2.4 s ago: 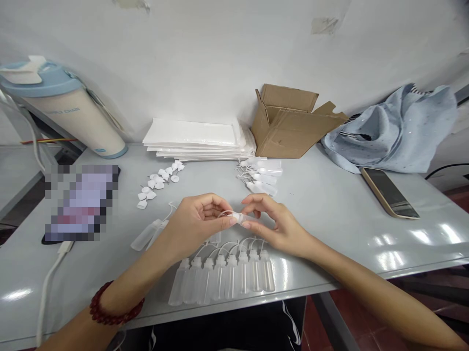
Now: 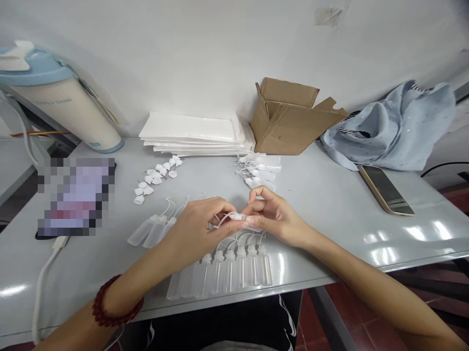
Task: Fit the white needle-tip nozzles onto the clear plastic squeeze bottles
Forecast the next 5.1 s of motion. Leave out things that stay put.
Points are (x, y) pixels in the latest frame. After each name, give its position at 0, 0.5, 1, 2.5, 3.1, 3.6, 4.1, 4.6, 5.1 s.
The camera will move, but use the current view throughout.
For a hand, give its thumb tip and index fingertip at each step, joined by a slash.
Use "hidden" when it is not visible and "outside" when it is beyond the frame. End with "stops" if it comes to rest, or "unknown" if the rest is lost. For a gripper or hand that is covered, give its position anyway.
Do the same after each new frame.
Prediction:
clear plastic squeeze bottle: (251, 220) (252, 224) (248, 206) (250, 207) (250, 213) (247, 209) (254, 209) (265, 181) (260, 178)
white needle-tip nozzle: (237, 216) (240, 222) (232, 207) (236, 210) (239, 221) (236, 215) (238, 214) (252, 173) (248, 172)
left hand: (246, 221)/(238, 221) (243, 222)/(237, 228) (235, 205)/(233, 210) (238, 213)/(233, 225) (233, 221)/(237, 228) (238, 220)/(234, 226) (240, 219)/(238, 230) (211, 188)/(211, 181) (164, 162)/(165, 158)
right hand: (247, 219)/(252, 207) (244, 223)/(251, 210) (247, 211)/(242, 205) (254, 205)/(248, 209) (253, 198)/(261, 218) (252, 201)/(248, 205) (253, 214)/(256, 210) (280, 166)/(275, 161) (266, 179)/(267, 174)

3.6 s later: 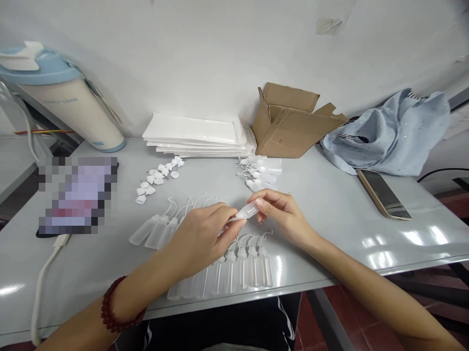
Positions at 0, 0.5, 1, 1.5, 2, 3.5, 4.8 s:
clear plastic squeeze bottle: (249, 211) (256, 211) (267, 183) (261, 180) (259, 183) (261, 185) (261, 185)
clear plastic squeeze bottle: (265, 269) (265, 269) (265, 269) (265, 269) (265, 269) (274, 269) (258, 222)
white needle-tip nozzle: (237, 216) (240, 215) (254, 175) (250, 174) hidden hidden hidden
white needle-tip nozzle: hidden hidden hidden hidden hidden (174, 182) (244, 217)
left hand: (240, 221)/(236, 227) (242, 220)/(240, 231) (214, 189)/(214, 183) (168, 163)/(169, 159) (146, 166)/(149, 166) (178, 184)/(180, 182) (245, 217)/(248, 220)
right hand: (254, 202)/(249, 207) (255, 215)/(257, 211) (281, 169)/(276, 163) (267, 181)/(268, 176) (265, 188)/(268, 185) (269, 263)/(301, 259) (251, 224)/(245, 231)

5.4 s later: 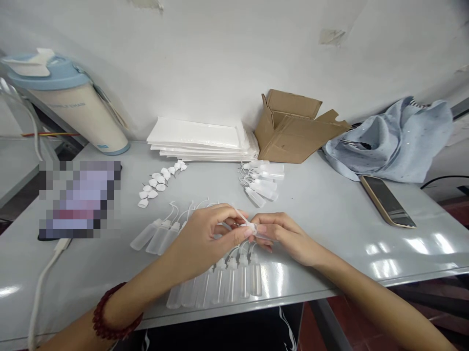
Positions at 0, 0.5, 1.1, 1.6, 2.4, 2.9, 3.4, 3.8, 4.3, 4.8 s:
clear plastic squeeze bottle: (261, 234) (263, 232) (259, 222) (257, 223) (255, 221) (255, 222) (256, 224) (255, 224) (256, 222) (254, 212)
white needle-tip nozzle: (249, 228) (249, 227) (245, 221) (243, 222) (243, 221) (245, 225) (246, 228) (245, 228) (245, 225) (242, 216)
left hand: (249, 230)/(254, 231) (247, 230)/(254, 230) (241, 225)/(246, 225) (244, 221)/(238, 241) (245, 220)/(236, 246) (244, 224)/(235, 243) (250, 229)/(234, 250) (247, 232)/(239, 237) (249, 225)/(236, 250) (236, 220)/(235, 220)
right hand: (254, 227)/(257, 244) (254, 225)/(254, 238) (255, 216)/(247, 225) (257, 224)/(246, 226) (256, 219)/(245, 228) (254, 218)/(252, 231) (258, 214)/(254, 227) (256, 210)/(264, 229) (257, 213)/(251, 225) (258, 209)/(251, 211)

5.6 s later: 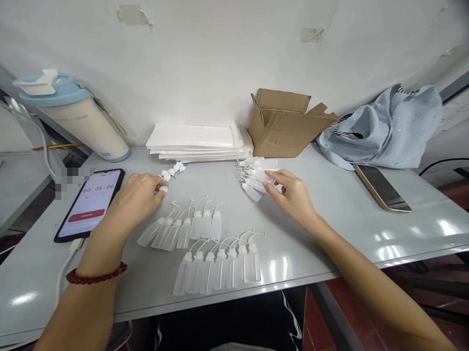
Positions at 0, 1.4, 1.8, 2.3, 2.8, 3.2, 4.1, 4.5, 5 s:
clear plastic squeeze bottle: (254, 264) (258, 261) (263, 243) (255, 233) (256, 220) (250, 215) stops
white needle-tip nozzle: (163, 189) (194, 187) (203, 193) (237, 219) (237, 217) stops
left hand: (163, 186)/(165, 189) (195, 189)/(192, 187) (209, 196)/(204, 195) (241, 221)/(245, 219) (238, 220)/(237, 230) (239, 219)/(241, 225) (241, 220)/(238, 224) (241, 209)/(236, 232) (241, 217)/(242, 225)
right hand: (265, 183)/(261, 174) (258, 263)/(285, 270) (262, 246)/(278, 255) (264, 240)/(264, 246) (252, 215)/(256, 233) (250, 206)/(252, 223) (249, 204)/(258, 223) (251, 205)/(245, 219) (250, 203)/(252, 223)

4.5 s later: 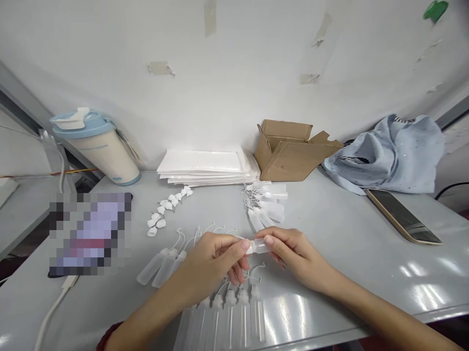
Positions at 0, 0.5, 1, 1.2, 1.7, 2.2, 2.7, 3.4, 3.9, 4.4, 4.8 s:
clear plastic squeeze bottle: (261, 246) (261, 247) (262, 247) (262, 251) (263, 245) (265, 240) (261, 250) (262, 246) (259, 245) (259, 251) (270, 210)
white needle-tip nozzle: (248, 248) (248, 247) (248, 247) (249, 251) (247, 248) (247, 243) (248, 256) (248, 251) (247, 248) (249, 256) (260, 206)
left hand: (252, 242)/(248, 270) (253, 251)/(253, 261) (249, 250)/(251, 260) (253, 246)/(249, 274) (251, 244)/(245, 273) (250, 243)/(244, 272) (249, 262)/(243, 278) (249, 250)/(237, 280) (248, 250)/(229, 271) (253, 260)/(243, 280) (183, 211)/(181, 221)
right hand: (263, 237)/(257, 253) (262, 235)/(265, 259) (262, 235)/(262, 256) (262, 239)/(257, 247) (264, 247)/(256, 244) (264, 245)/(257, 237) (263, 240)/(276, 261) (263, 247)/(255, 255) (260, 242)/(254, 255) (261, 243)/(258, 260) (273, 215)/(265, 212)

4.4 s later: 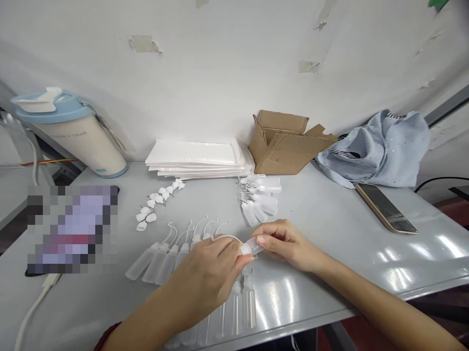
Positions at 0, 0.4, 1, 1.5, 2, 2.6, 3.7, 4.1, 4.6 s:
clear plastic squeeze bottle: (253, 246) (265, 204) (267, 193) (270, 194) (269, 191) (269, 191) hidden hidden hidden
clear plastic squeeze bottle: (249, 306) (249, 306) (249, 306) (249, 306) (249, 306) (249, 308) (258, 250) (259, 246) (259, 251)
white needle-tip nozzle: (243, 250) (254, 199) (256, 186) hidden hidden hidden hidden hidden hidden
white needle-tip nozzle: hidden hidden (152, 217) (154, 216) (185, 200) (215, 214) (237, 243) (240, 243) (243, 250)
left hand: (246, 254)/(236, 272) (175, 205)/(173, 216) (147, 214)/(151, 213) (154, 214)/(154, 217) (181, 204)/(182, 202) (208, 219)/(212, 218) (239, 246)/(242, 246) (241, 249)/(242, 253) (247, 244)/(229, 275)
right hand: (255, 237)/(252, 253) (267, 209)/(259, 206) (273, 196)/(271, 185) (272, 196)/(269, 187) (278, 193)/(276, 188) (245, 307)/(286, 310) (262, 261)/(260, 260) (259, 257)/(244, 258) (249, 264)/(243, 252)

